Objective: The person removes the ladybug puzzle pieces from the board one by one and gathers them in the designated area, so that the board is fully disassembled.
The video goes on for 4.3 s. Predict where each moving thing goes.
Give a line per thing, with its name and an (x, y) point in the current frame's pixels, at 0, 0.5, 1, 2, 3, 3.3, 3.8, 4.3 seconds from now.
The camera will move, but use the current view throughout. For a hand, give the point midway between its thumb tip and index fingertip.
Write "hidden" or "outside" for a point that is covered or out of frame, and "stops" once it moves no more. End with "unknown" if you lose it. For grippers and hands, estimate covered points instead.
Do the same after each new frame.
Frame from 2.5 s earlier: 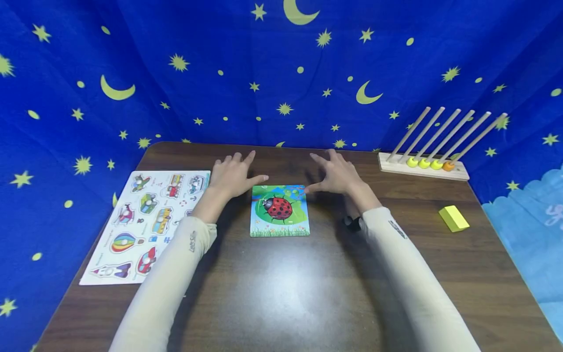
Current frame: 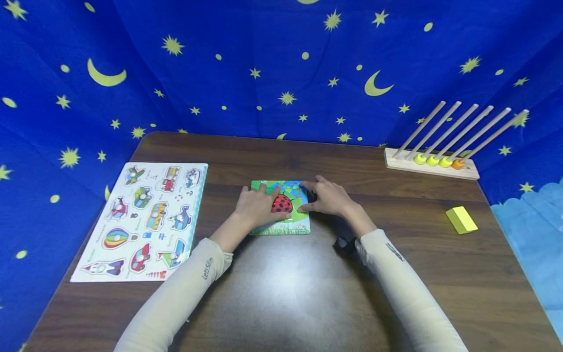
blue and green corner jigsaw piece: (295, 190) (295, 190) (295, 190) (294, 190) (295, 190) (312, 192) (348, 196) (378, 201)
right hand: (297, 197) (297, 196) (296, 197) (295, 193) (299, 195) (314, 194) (349, 200) (378, 206)

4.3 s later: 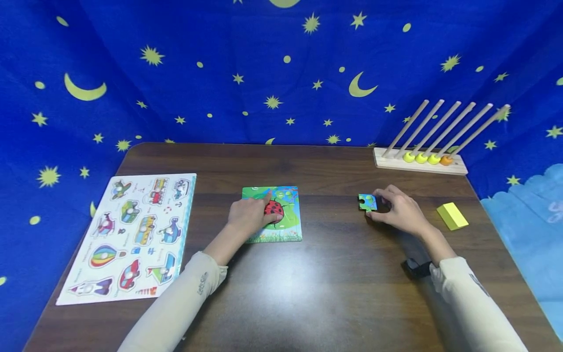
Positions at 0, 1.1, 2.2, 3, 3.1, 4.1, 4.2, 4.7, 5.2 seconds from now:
blue and green corner jigsaw piece: (368, 201) (402, 213) hidden (400, 215) stops
left hand: (275, 204) (275, 205) (268, 204) (257, 204) stops
right hand: (369, 206) (404, 216) (359, 217) (291, 217) (287, 217) (274, 204) stops

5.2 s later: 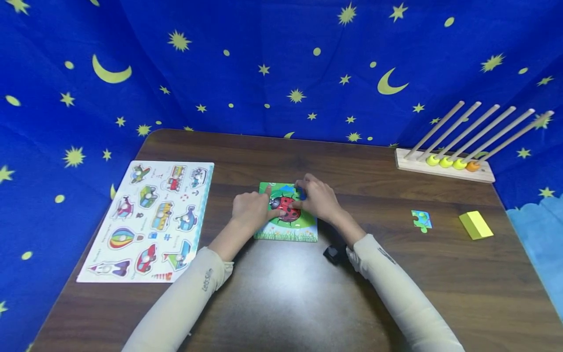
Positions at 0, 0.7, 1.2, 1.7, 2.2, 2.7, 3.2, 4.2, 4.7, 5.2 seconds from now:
blue, green and red jigsaw piece: (288, 193) (287, 192) (287, 193) (287, 193) (289, 193) (302, 199) (325, 210) (376, 209) (383, 210) (383, 210)
right hand: (290, 196) (289, 195) (290, 194) (290, 194) (293, 196) (305, 203) (328, 210) (379, 210) (388, 212) (387, 210)

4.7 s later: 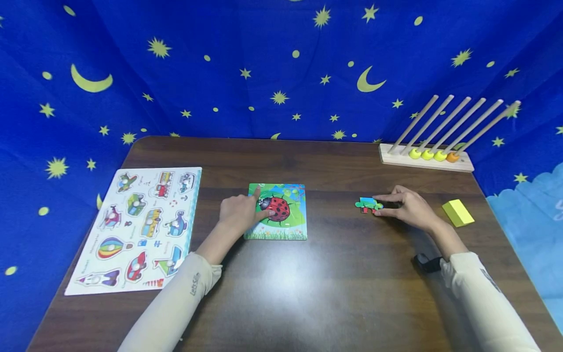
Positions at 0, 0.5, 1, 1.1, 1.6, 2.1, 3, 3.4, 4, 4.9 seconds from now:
left hand: (264, 200) (264, 200) (264, 200) (264, 199) (253, 198) (252, 198) (253, 201) stops
right hand: (373, 206) (373, 204) (365, 198) (359, 198) (319, 201) (281, 204) (262, 199) stops

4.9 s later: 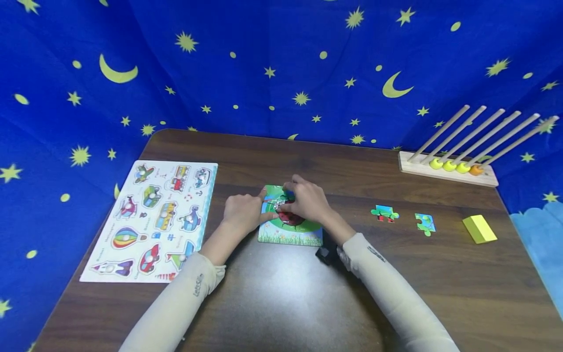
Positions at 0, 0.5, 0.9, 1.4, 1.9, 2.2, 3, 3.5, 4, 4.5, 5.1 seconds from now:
green corner jigsaw piece: (276, 195) (275, 195) (273, 195) (276, 195) (302, 200) (317, 203) (341, 208) (343, 208) (348, 205) stops
left hand: (271, 203) (270, 202) (270, 203) (270, 203) (270, 204) (270, 203) (270, 203) (270, 203) (270, 204) (294, 216) (296, 218)
right hand: (278, 200) (274, 201) (270, 200) (276, 201) (299, 204) (315, 206) (337, 211) (338, 210) (328, 214) (319, 217) (310, 218)

